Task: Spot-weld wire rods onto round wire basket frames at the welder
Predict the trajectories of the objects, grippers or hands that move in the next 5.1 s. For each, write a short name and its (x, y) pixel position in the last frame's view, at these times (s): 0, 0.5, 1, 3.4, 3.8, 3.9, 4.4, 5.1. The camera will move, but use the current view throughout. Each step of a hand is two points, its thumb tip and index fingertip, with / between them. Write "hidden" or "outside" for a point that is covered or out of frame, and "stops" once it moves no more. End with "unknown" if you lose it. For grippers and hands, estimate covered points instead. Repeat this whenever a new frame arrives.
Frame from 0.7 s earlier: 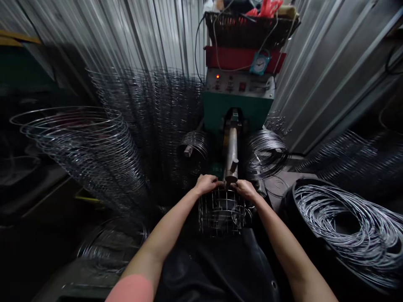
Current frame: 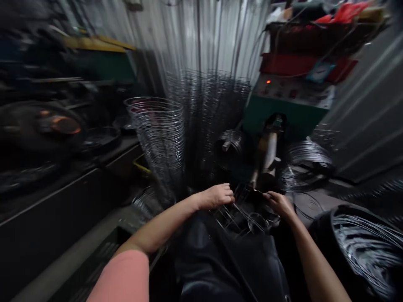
round wire basket: (238, 210) (165, 206) (145, 207) hidden hidden hidden hidden hidden
round wire grid basket frame: (253, 214) (225, 205) (219, 213) (230, 253) (234, 257) (235, 256) (232, 255) (230, 256)
steel wire ring: hidden hidden hidden outside (244, 265) (235, 254) (232, 257) (230, 258)
left hand: (229, 199)/(232, 204) (152, 187)/(157, 188) (153, 215)/(159, 213) (221, 238)/(212, 218) (201, 219)/(210, 220) (199, 217)/(209, 220) (208, 229)/(209, 223) (207, 233)/(211, 226)
right hand: (263, 195)/(264, 201) (237, 195)/(238, 199) (235, 207)/(236, 209) outside (291, 267)/(285, 253) (281, 265)/(275, 254) (270, 270)/(267, 253) (270, 272)/(267, 260)

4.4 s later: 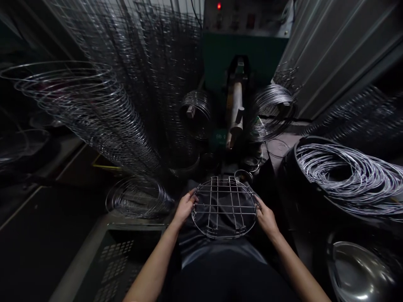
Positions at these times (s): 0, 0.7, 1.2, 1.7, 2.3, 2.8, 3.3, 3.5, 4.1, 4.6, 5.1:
steel wire ring: hidden hidden hidden hidden hidden (199, 127) (195, 135) (185, 126) (229, 200) (222, 204) (225, 205)
left hand: (198, 196)/(198, 190) (197, 199)/(200, 193) (192, 210)/(196, 198) (204, 228)/(195, 196) (206, 149)/(203, 140) (210, 153)/(207, 145) (206, 157)/(208, 150) (185, 139)/(185, 131) (197, 171)/(198, 172) (198, 189)/(196, 179) (196, 194)/(198, 186)
right hand: (255, 205)/(252, 195) (255, 206)/(252, 200) (252, 211)/(250, 201) (253, 211)/(251, 201) (255, 213)/(251, 204) unknown

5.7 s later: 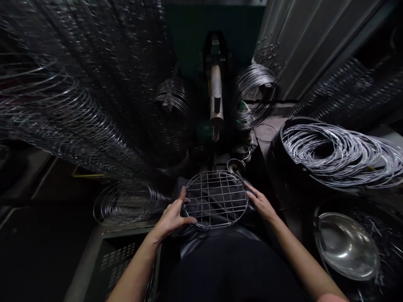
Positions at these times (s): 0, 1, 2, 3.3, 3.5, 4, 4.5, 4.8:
steel wire ring: hidden (259, 91) (217, 195) (215, 196) stops
right hand: (246, 191)/(242, 182) (288, 75)/(284, 69) (239, 173)/(236, 172) (241, 177)/(236, 172) (241, 177)/(236, 173) (242, 179)/(237, 174) stops

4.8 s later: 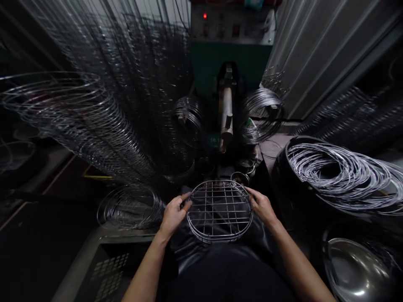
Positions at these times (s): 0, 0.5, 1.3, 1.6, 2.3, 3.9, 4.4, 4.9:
left hand: (190, 200)/(191, 193) (191, 198)/(192, 192) (192, 199)/(193, 193) (194, 202)/(193, 193) (193, 200)/(193, 192) (177, 193)/(178, 187) (173, 194)/(175, 186) (179, 192)/(181, 183)
right hand: (248, 194)/(243, 187) (248, 192)/(242, 186) (248, 196)/(244, 188) (249, 199)/(244, 190) (249, 198)/(244, 190) (240, 181)/(237, 174) (237, 179)/(234, 173) unknown

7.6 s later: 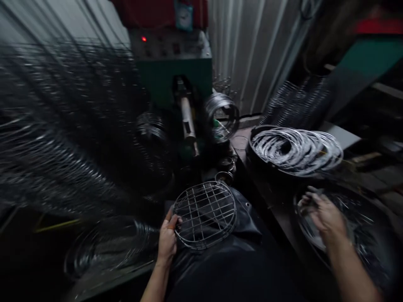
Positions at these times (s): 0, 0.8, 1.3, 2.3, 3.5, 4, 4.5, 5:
round wire grid basket frame: (204, 215) (205, 209) (204, 214) (206, 203) (204, 212) stops
steel wire ring: hidden hidden hidden (222, 114) (253, 142) (210, 193) (202, 209) (203, 209)
bunch of short wire rods: (310, 200) (249, 184) (240, 187) (220, 120) hidden hidden hidden hidden
left hand: (179, 213)/(177, 205) (210, 184)/(212, 184) (212, 187)/(212, 187) (180, 203)/(179, 199) (197, 179)/(194, 172) (174, 193)/(174, 184) (172, 209)/(173, 202) (174, 211)/(175, 203)
right hand: (310, 193)/(310, 190) (247, 181)/(248, 179) (239, 184)/(237, 183) (221, 122)/(220, 120) (272, 152)/(267, 149) (243, 177)/(241, 169) (227, 187)/(224, 184) (229, 194)/(225, 189)

